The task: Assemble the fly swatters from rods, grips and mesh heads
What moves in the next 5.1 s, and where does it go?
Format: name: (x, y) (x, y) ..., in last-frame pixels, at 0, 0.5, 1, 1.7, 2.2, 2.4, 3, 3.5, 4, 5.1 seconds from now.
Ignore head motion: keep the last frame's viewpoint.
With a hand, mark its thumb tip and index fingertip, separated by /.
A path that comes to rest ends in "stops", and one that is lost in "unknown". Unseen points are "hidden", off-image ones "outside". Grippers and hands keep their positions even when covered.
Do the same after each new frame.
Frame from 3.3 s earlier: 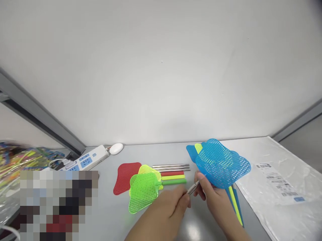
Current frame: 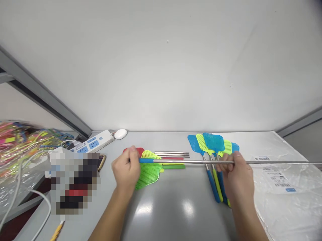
blue telescopic fly swatter: (236, 162) (237, 162) (228, 162) (212, 162) (195, 160) (182, 148) (187, 159) (214, 164) (215, 160) (207, 160)
left hand: (137, 151)/(140, 163) (134, 152)/(137, 164) (135, 150)/(138, 162) (123, 149)/(128, 154) (137, 150)/(141, 161) (123, 148)/(129, 156) (150, 152)/(151, 167) (201, 184)/(193, 192) (215, 167)/(210, 177) (144, 183)/(148, 180)

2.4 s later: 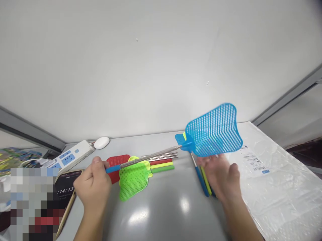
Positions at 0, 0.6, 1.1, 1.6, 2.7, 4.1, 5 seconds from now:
blue telescopic fly swatter: (169, 150) (172, 162) (196, 163) (198, 158) (196, 159) stops
green handle grip: (162, 169) (162, 169) (162, 169) (162, 169) (162, 169) (163, 171) (170, 178)
telescopic metal rod: (161, 158) (161, 158) (161, 158) (161, 158) (161, 158) (193, 167) (197, 183)
left hand: (101, 161)/(110, 168) (132, 161)/(136, 177) (189, 184)/(182, 194) (202, 163)/(198, 175) (130, 195)/(134, 191) (159, 182)/(160, 178) (168, 181)/(174, 177)
right hand: (230, 160)/(209, 148) (194, 157)/(199, 167) (203, 161)/(200, 166) (219, 159)/(215, 163) (184, 171)/(184, 171) (198, 178)/(199, 172) (206, 188)/(203, 188)

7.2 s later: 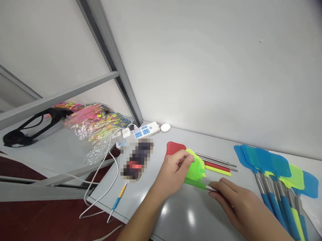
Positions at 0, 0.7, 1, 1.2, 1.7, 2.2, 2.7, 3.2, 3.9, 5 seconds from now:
green mesh swatter head: (194, 171) (194, 171) (194, 171) (194, 171) (181, 169) (181, 171) (199, 177) outside outside outside
green handle grip: (195, 183) (176, 188) (159, 182) (165, 185) (164, 183) (165, 184) (167, 188) outside (205, 240) outside
telescopic metal rod: (211, 189) (192, 183) (165, 162) (174, 166) (171, 163) (171, 162) (177, 170) outside outside outside
left hand: (192, 157)/(193, 167) (185, 181)/(185, 189) (164, 173)/(166, 181) (171, 177)/(172, 182) (169, 175)/(170, 182) (170, 175)/(170, 183) (175, 185)/(175, 189) outside outside outside
right hand: (215, 193)/(211, 192) (194, 183)/(192, 178) (185, 177)/(187, 153) (181, 178)/(182, 156) (177, 182)/(178, 166) (175, 183)/(181, 156) (204, 179)/(202, 173) outside outside outside

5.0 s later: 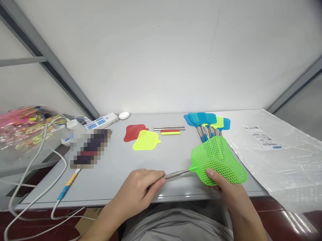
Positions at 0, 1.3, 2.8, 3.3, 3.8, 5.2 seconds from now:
green mesh swatter head: (218, 162) (233, 153) (237, 146) outside outside hidden
green handle grip: (152, 180) (188, 182) (161, 224) hidden hidden (71, 158)
telescopic metal rod: (177, 174) (206, 170) (198, 180) (252, 204) (219, 192) (210, 174)
left hand: (162, 181)/(166, 180) (202, 171)/(199, 187) (192, 188)/(185, 208) unknown
right hand: (207, 168)/(207, 168) (219, 157)/(223, 176) (212, 157)/(218, 175) outside (298, 162)/(286, 182) (277, 169)/(281, 198)

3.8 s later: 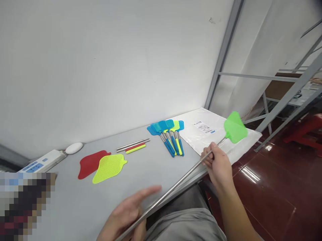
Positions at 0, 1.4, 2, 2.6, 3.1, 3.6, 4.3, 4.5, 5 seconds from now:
green mesh swatter head: (235, 128) (234, 147) (230, 149) (221, 156) (240, 151) (236, 152) (239, 152) (237, 152) (232, 162)
green handle grip: hidden outside outside outside hidden outside (83, 196) (83, 199) (114, 192)
telescopic metal rod: (176, 185) (165, 175) (142, 180) (123, 188) (148, 182) (156, 178) (184, 168) (183, 170) (181, 175)
left hand: (135, 204)/(154, 192) (71, 197)/(89, 200) (66, 199)/(78, 204) (58, 201)/(83, 199) (61, 199)/(74, 202) (54, 200)/(66, 201) (82, 189)/(103, 185) (91, 187)/(106, 189) (117, 184)/(132, 185)
right hand: (211, 142)/(211, 157) (204, 151)/(210, 169) (183, 159)/(190, 174) (191, 156)/(194, 176) (227, 148)/(227, 163) (229, 147)/(230, 160) (231, 149)/(226, 156) (227, 148)/(221, 158) (206, 160)/(191, 163)

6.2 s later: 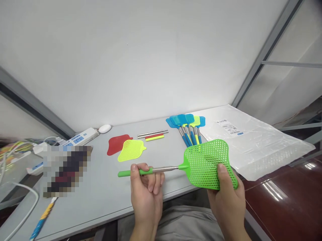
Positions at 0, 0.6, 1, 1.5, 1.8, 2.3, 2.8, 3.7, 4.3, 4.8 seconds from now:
green mesh swatter head: (209, 165) (217, 152) (205, 163) (197, 108) (196, 112) (195, 116) (194, 120) stops
green handle grip: (136, 173) (159, 162) (174, 153) (191, 144) (194, 135) (197, 140) (198, 141) (198, 141) hidden hidden
telescopic metal rod: (166, 169) (184, 158) (188, 188) (191, 127) (194, 124) (195, 128) (195, 129) (195, 132) (195, 132) hidden
yellow handle grip: (155, 138) (155, 138) (155, 138) (155, 138) (155, 138) (155, 138) (155, 138) (155, 138) (158, 148) (173, 151)
left hand: (134, 165)/(147, 169) (159, 167)/(153, 162) (194, 193)/(190, 197) (195, 118)/(192, 128) (197, 122)/(193, 119) (197, 124)/(194, 121) (199, 123)/(193, 123) (152, 141)/(153, 139) (158, 149)/(158, 142) (169, 155)/(169, 155)
right hand: (218, 164)/(213, 169) (226, 151)/(221, 148) (221, 152)/(213, 147) (204, 153)/(200, 148) (200, 153)/(193, 153) (197, 154)/(191, 155) (196, 155)/(190, 157) (183, 165)/(182, 159) (161, 138)/(159, 140) (149, 136)/(149, 133)

